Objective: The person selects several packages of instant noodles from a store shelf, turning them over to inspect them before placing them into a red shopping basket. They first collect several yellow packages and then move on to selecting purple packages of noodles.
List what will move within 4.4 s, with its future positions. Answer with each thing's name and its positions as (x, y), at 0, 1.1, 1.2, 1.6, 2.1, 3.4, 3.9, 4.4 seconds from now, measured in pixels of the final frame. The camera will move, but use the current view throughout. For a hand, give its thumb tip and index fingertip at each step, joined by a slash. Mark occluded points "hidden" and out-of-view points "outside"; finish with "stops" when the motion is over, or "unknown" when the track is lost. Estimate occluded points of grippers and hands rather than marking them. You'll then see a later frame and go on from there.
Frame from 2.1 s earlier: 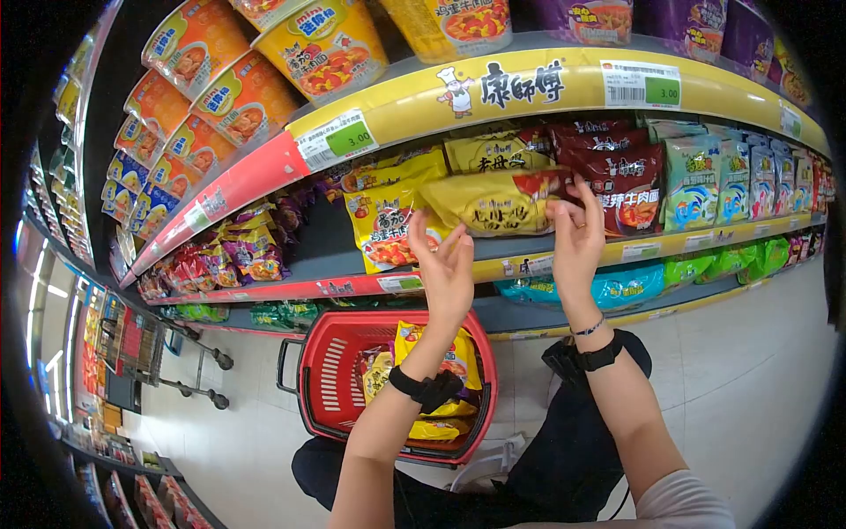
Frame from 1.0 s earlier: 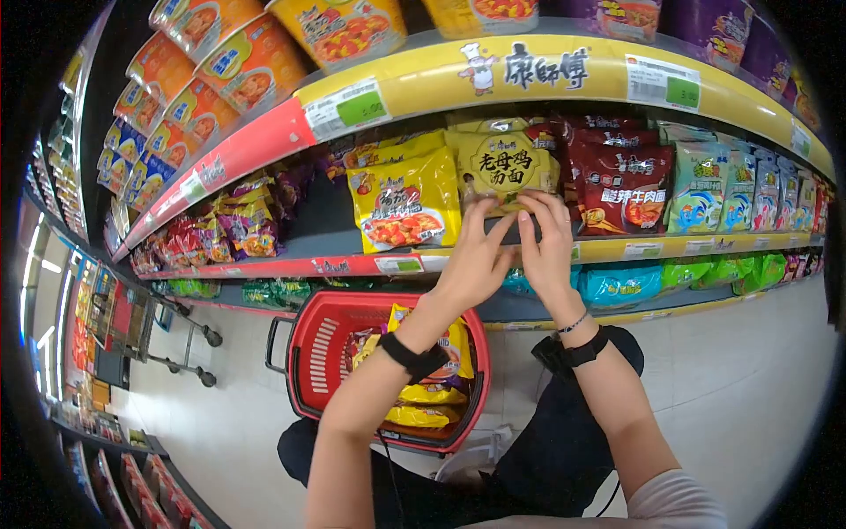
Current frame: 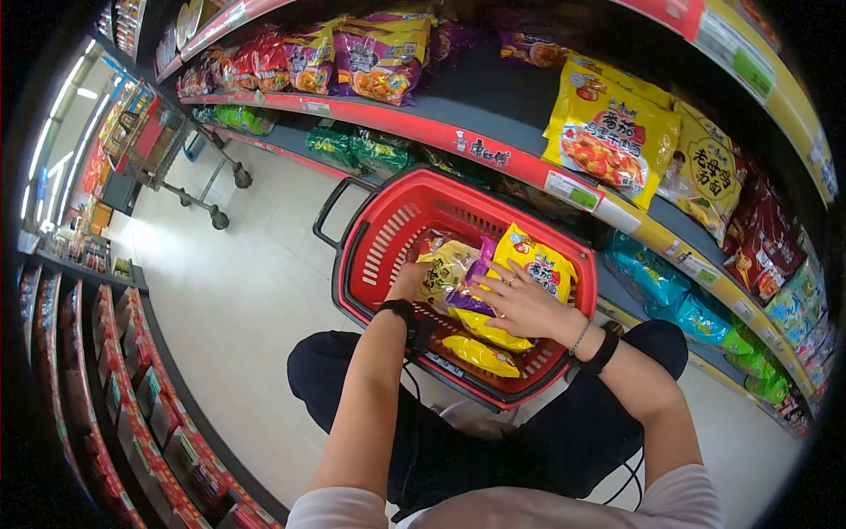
pale yellow chicken noodle packet: (446, 272) (538, 282) (537, 277) (539, 272) (542, 281) (655, 228) (705, 204) (712, 195)
yellow tomato noodle packet: (533, 268) (551, 336) stops
left hand: (435, 262)/(432, 265) (520, 292)/(513, 249) (517, 284)/(513, 240) (496, 245)/(499, 240) (482, 243)/(497, 257) (587, 199)/(589, 192) (679, 173)/(676, 171) (696, 222)/(703, 187)
right hand: (489, 322)/(474, 288) (545, 306)/(538, 261) (551, 298)/(545, 264) (587, 274)/(568, 257) (621, 236)/(594, 234) (690, 267)/(712, 247) (727, 250)/(755, 239) (728, 248)/(756, 237)

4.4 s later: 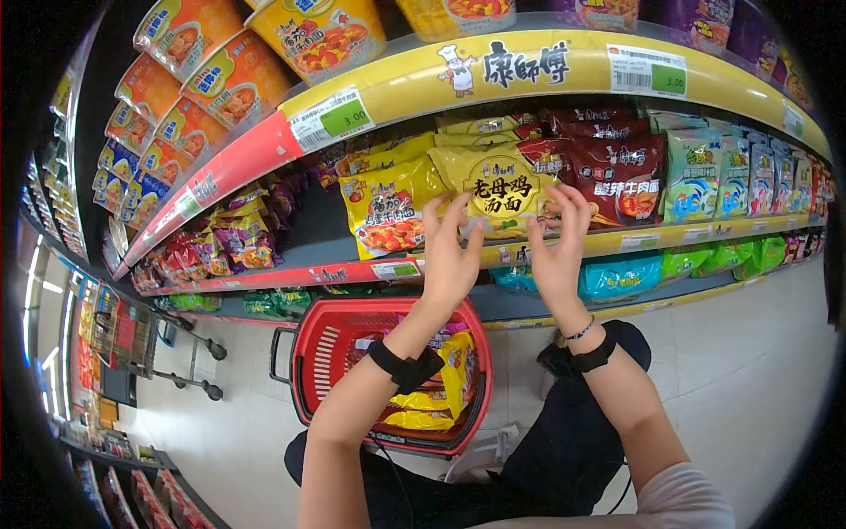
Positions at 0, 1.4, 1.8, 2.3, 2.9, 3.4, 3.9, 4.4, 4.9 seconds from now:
yellow tomato noodle packet: (456, 370) (395, 334) (352, 321) (346, 338) (366, 331) (381, 335) (378, 352) (381, 350) (377, 356)
left hand: (482, 228)/(471, 195) (356, 343)/(371, 336) (301, 319)/(319, 309) (295, 332)/(307, 327) (316, 326)/(328, 318) (349, 340)/(364, 334) (342, 357)/(365, 350) (344, 361)/(371, 359) (352, 369)/(356, 359)
right hand: (537, 219)/(558, 185) (424, 306)/(431, 285) (375, 305)/(374, 296) (376, 296)/(368, 285) (388, 272)/(390, 277) (398, 273)/(389, 270) (390, 336)/(396, 342) (385, 328)/(385, 334) (384, 292)/(375, 273)

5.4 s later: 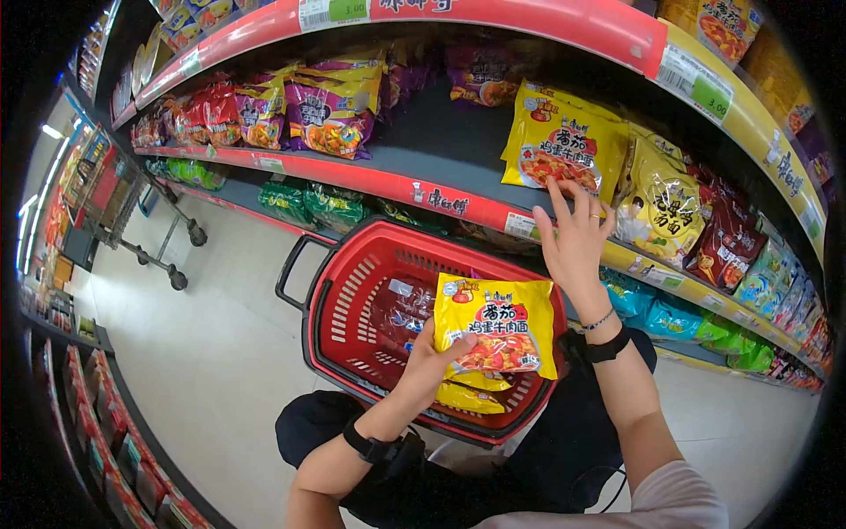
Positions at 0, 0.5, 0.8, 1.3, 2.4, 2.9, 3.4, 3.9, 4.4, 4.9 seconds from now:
yellow tomato noodle packet: (494, 325) (492, 320) (490, 288) (566, 176) (566, 173) (566, 173) (566, 173) (566, 173) (569, 156) (576, 141)
yellow tomato noodle packet: (478, 380) (478, 380) (478, 380) (478, 380) (476, 376) (492, 359) (494, 338) (489, 305) (491, 310) (492, 317)
yellow tomato noodle packet: (566, 143) (566, 138) (590, 128) (590, 128) (590, 128) hidden hidden hidden hidden hidden
left hand: (472, 336)/(464, 318) (469, 333)/(460, 311) (458, 312)/(439, 277) (539, 188)/(524, 156) (441, 364)/(449, 344) (450, 370)/(452, 346) (429, 289)/(465, 287) (449, 304)/(454, 297) (458, 313)/(461, 304) (459, 319)/(461, 311)
right hand: (542, 213)/(557, 181) (541, 201)/(554, 175) (582, 232)/(575, 220) (614, 224)/(623, 216) (510, 396)/(520, 377) (521, 338)/(509, 337) (549, 285)/(537, 287) (572, 246)/(577, 213) (549, 205)/(564, 177) (549, 185)/(565, 162)

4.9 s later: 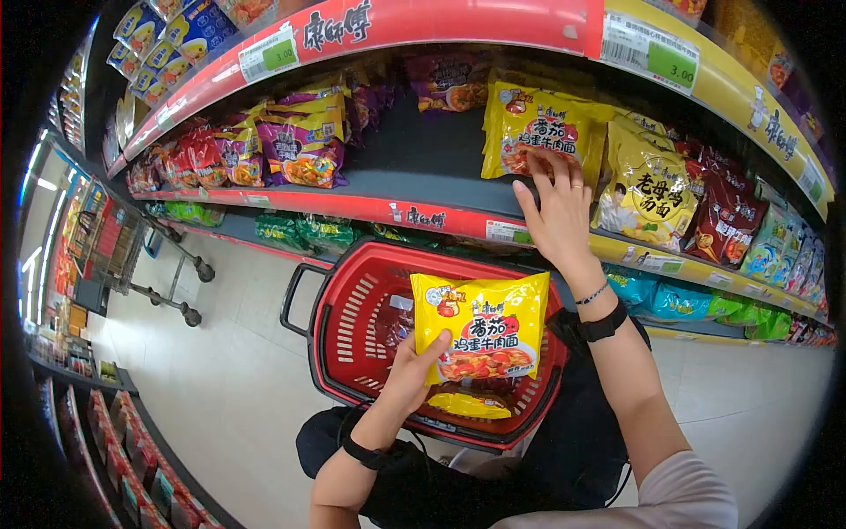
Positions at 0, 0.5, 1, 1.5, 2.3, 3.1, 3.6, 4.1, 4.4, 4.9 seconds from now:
yellow tomato noodle packet: (481, 328) (461, 302) (472, 281) (550, 170) stops
yellow tomato noodle packet: (468, 406) (468, 406) (468, 406) (468, 406) (478, 407) (487, 393) (486, 348) (487, 322) (483, 328) (477, 322)
left hand: (446, 334)/(450, 325) (425, 314)/(432, 304) (452, 318)/(434, 289) (515, 188)/(493, 154) (468, 422)/(472, 390) (463, 376)/(466, 366) (442, 331)/(448, 324) (457, 327)/(452, 310) (421, 308)/(444, 295) (452, 331)/(454, 316)
right hand: (521, 187)/(537, 160) (533, 244)/(533, 223) (527, 290)/(530, 254) (600, 209)/(612, 196) (499, 434)/(506, 406) (515, 394)/(513, 384) (550, 278)/(521, 297) (542, 259)/(512, 266) (543, 264)/(512, 273) (536, 259)/(502, 270)

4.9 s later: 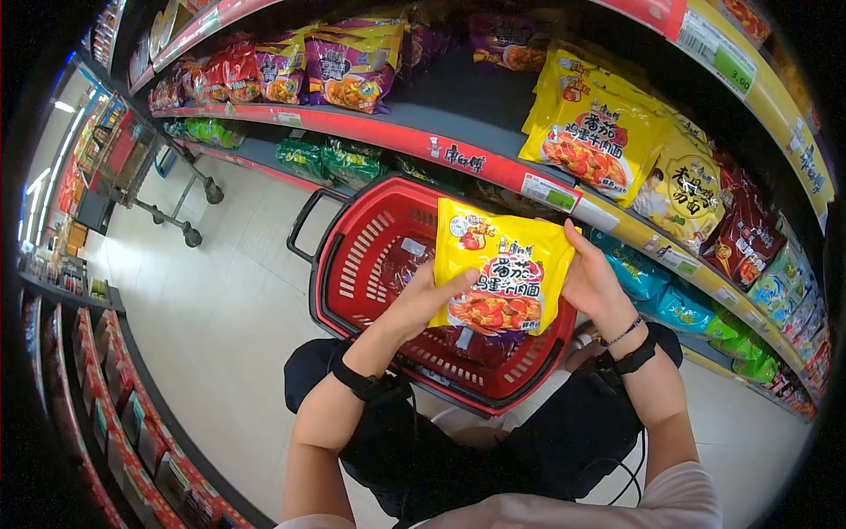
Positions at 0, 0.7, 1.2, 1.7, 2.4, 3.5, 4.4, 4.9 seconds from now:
yellow tomato noodle packet: (596, 134) (596, 134) (596, 134) (598, 115) (601, 107) (624, 82) hidden hidden
yellow tomato noodle packet: (501, 270) (489, 256) (490, 265) (489, 271) (498, 253) (602, 136) (590, 137) (590, 137)
purple beef noodle packet: (513, 297) (513, 297) (513, 297) (513, 297) (513, 297) (513, 297) (504, 291) (489, 288)
left hand: (476, 273)/(477, 260) (454, 251)/(466, 250) (471, 275)/(470, 260) (472, 285)/(468, 270) (464, 292)/(461, 245) (544, 142)/(526, 103) (477, 293)/(461, 275) (465, 277)/(456, 270)
right hand: (569, 220)/(533, 225) (553, 246)/(542, 253) (567, 212)/(579, 178) (565, 175)/(585, 154) (598, 167)/(593, 156) (627, 191)/(639, 170) (510, 317)/(509, 288) (518, 288)/(519, 263)

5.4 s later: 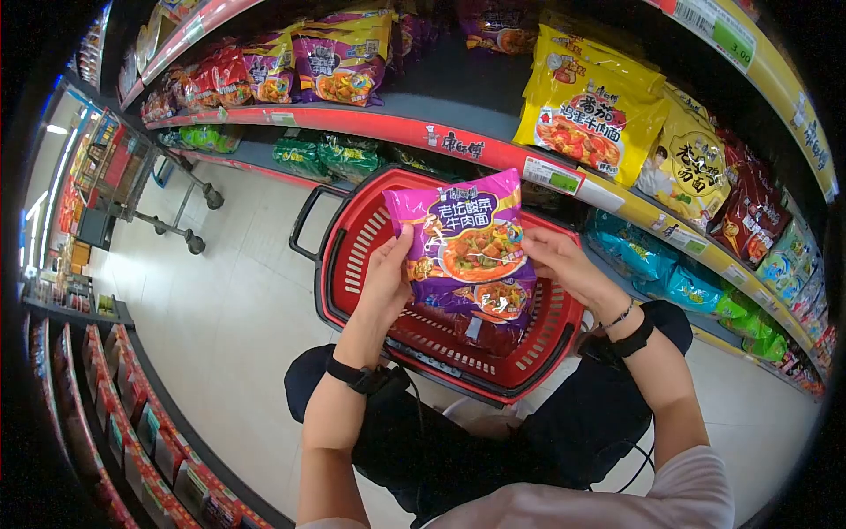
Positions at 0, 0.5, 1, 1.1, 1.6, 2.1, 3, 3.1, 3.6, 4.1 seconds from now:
purple beef noodle packet: (461, 231) (457, 229) (431, 213) (420, 213) (449, 158) (414, 171) (347, 161) (329, 152) (278, 157) (319, 180)
red shopping basket: (449, 283) (449, 283) (449, 283) (449, 283) (449, 283) (403, 273) (398, 265) (386, 263) (338, 245) (319, 236)
left hand: (410, 228)/(428, 232) (384, 219)/(417, 217) (362, 219)/(394, 210) (359, 225)/(388, 217) (429, 347)/(428, 314) (408, 386)/(418, 355) (404, 370)/(428, 344) (391, 374)/(416, 338) (331, 325)/(341, 311) (312, 309)/(316, 284)
right hand: (525, 239)/(511, 245) (527, 204)/(518, 206) (508, 167)/(503, 171) (496, 165)/(493, 169) (539, 141)/(526, 144) (466, 148)/(461, 150) (419, 123)/(414, 135) (400, 114)/(394, 128) (354, 107)/(352, 119) (404, 142)/(389, 152)

